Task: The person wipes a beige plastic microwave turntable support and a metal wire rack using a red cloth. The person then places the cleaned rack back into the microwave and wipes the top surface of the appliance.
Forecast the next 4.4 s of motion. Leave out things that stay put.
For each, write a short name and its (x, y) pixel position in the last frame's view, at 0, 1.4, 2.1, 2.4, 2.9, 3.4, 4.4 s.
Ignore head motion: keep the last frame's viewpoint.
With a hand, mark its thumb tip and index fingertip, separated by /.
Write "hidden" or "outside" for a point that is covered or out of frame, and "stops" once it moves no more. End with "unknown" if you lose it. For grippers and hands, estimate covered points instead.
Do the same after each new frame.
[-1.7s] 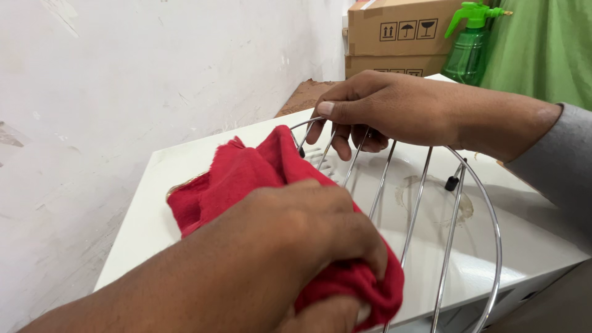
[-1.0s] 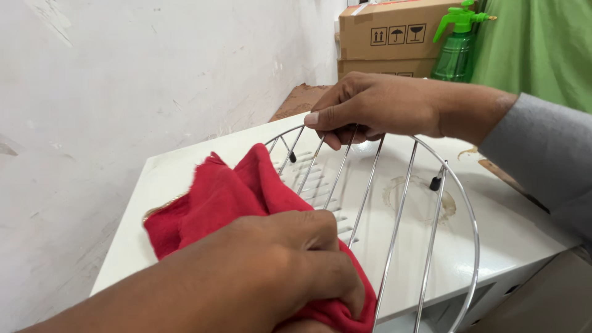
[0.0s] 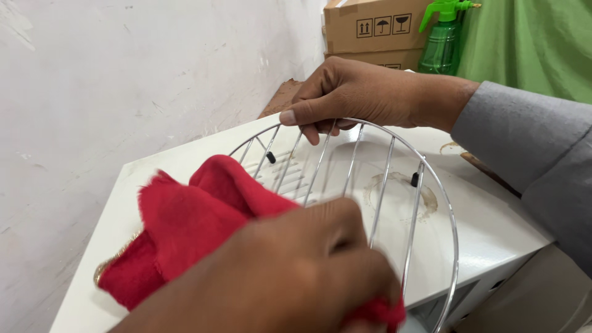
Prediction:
round metal wire rack: (333, 194) (340, 199) (329, 207) (431, 219) (416, 197) (312, 282) (357, 210)
red cloth with gold trim: (208, 222) (268, 195) (253, 205) (384, 247) (388, 220) (378, 214) (212, 191)
left hand: (368, 319)/(365, 282) (389, 318)/(407, 295) (374, 322)/(406, 308) (436, 204)/(427, 187) (427, 249)/(443, 209) (400, 146)/(407, 134) (195, 85)/(249, 90)
right hand: (283, 119)/(316, 146) (290, 121)/(314, 145) (287, 122)/(303, 142) (293, 119)/(299, 135) (300, 130)/(288, 136) (317, 144)/(300, 140) (276, 90)/(278, 118)

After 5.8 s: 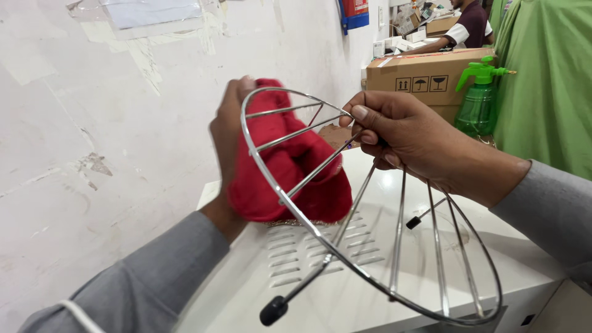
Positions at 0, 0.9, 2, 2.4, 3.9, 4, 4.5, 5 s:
round metal wire rack: (368, 194) (387, 168) (379, 133) (351, 118) (368, 104) (364, 95) (364, 123) outside
red cloth with gold trim: (287, 166) (333, 171) (313, 185) (273, 123) (397, 238) (382, 221) (353, 209) (354, 201)
left hand: (252, 79)/(270, 105) (305, 118)/(305, 133) (284, 64)/(285, 81) (262, 29)/(243, 9) (400, 183)/(378, 163) (383, 184)/(363, 159) (335, 175)/(321, 164) (342, 174)/(324, 167)
right hand: (356, 108)/(345, 129) (368, 101)/(366, 122) (382, 107)/(374, 123) (365, 123)/(357, 141) (371, 97)/(371, 118) (375, 93)/(376, 115) (384, 103)/(395, 59) outside/(432, 214)

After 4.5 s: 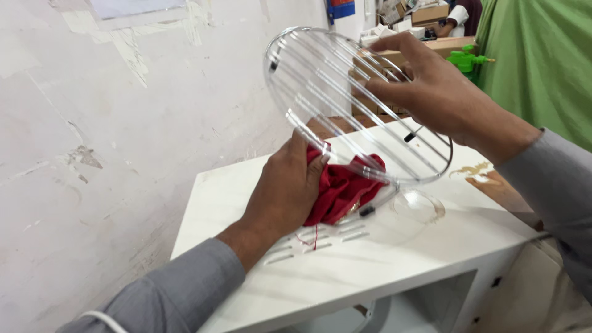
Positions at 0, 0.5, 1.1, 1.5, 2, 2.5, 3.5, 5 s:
round metal wire rack: (352, 106) outside outside outside (323, 317) (315, 312) (317, 318) (326, 327)
red cloth with gold trim: (342, 188) (343, 180) (348, 187) (350, 186) (350, 186) (353, 185) (353, 188) (356, 189)
left hand: (325, 155)/(312, 146) (333, 154)/(315, 149) (339, 161)/(323, 146) (338, 162)/(323, 147) (336, 164)/(321, 148) (339, 165)/(322, 155) (340, 167)/(334, 164) (339, 164)/(333, 166)
right hand: (371, 86)/(380, 46) (437, 322)/(415, 182) outside/(502, 306) outside (335, 277)/(332, 255) (338, 274)/(333, 255) (338, 273)/(333, 251) (370, 332)/(375, 326)

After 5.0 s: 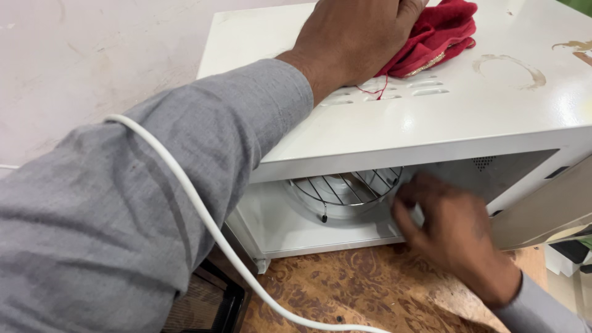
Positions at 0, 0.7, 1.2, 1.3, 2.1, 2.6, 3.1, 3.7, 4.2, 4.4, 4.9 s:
red cloth with gold trim: (430, 39) (424, 32) (539, 39) (547, 43) (406, 101) (336, 99) (455, 102) (377, 164) (392, 149) (448, 110) (467, 121)
left hand: outside/(406, 5) outside/(396, 0) unknown
right hand: (393, 201)/(396, 199) (544, 194)/(540, 179) (542, 34)/outside (547, 27)/outside (358, 179)/(384, 57) (312, 194)/(309, 45) (476, 121)/(485, 55) (401, 215)/(397, 111) (436, 181)/(419, 103) (486, 147)/(490, 73) (499, 146)/(505, 72)

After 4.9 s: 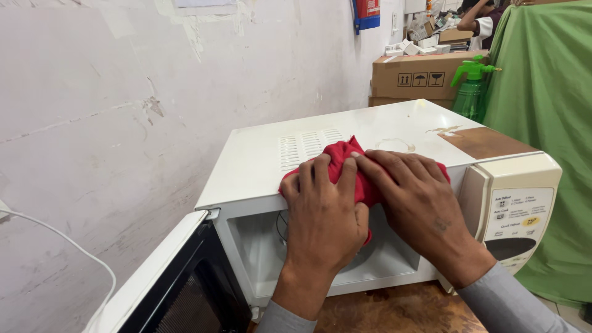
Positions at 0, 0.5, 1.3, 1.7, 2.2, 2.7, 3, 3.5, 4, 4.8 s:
red cloth with gold trim: (356, 176) (325, 194) (355, 192) (347, 185) (373, 191) (372, 168) (363, 161) (356, 105) (344, 165) (356, 233)
left hand: (357, 202)/(347, 157) (320, 212)/(312, 176) (326, 206)/(323, 176) (288, 190)/(293, 162) (335, 172)/(321, 167) (326, 138)/(313, 158) (309, 132)/(296, 148) (273, 104)/(266, 82) (319, 142)/(305, 131) (339, 221)/(310, 191)
right hand: (381, 188)/(361, 151) (348, 204)/(331, 169) (396, 196)/(371, 170) (408, 197)/(377, 168) (404, 206)/(388, 162) (424, 150)/(409, 141) (421, 106)/(395, 116) (439, 61)/(430, 65) (363, 135)/(356, 125) (389, 243)/(356, 208)

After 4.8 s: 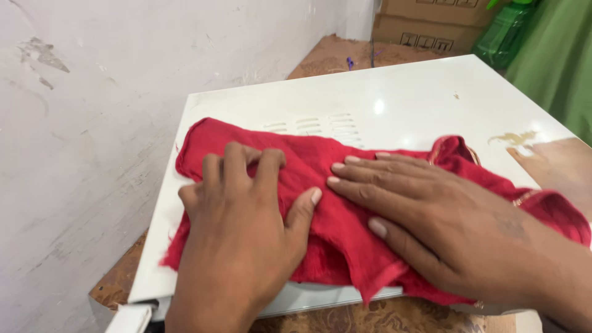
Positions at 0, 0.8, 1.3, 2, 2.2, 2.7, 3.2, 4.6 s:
red cloth with gold trim: (333, 208) (317, 135) (376, 133) (429, 136) (465, 124) (294, 151) (341, 122) (415, 122)
left hand: (312, 192)/(275, 152) (293, 118)/(254, 97) (359, 119)/(334, 91) (408, 122)/(381, 105) (467, 111)/(442, 97) (271, 134)/(253, 119) (322, 101)/(293, 78) (440, 139)/(432, 127)
right hand: (375, 223)/(334, 177) (362, 138)/(344, 104) (412, 134)/(394, 98) (453, 131)/(434, 101) (507, 112)/(493, 101) (312, 156)/(330, 149) (343, 115)/(334, 90) (458, 151)/(462, 114)

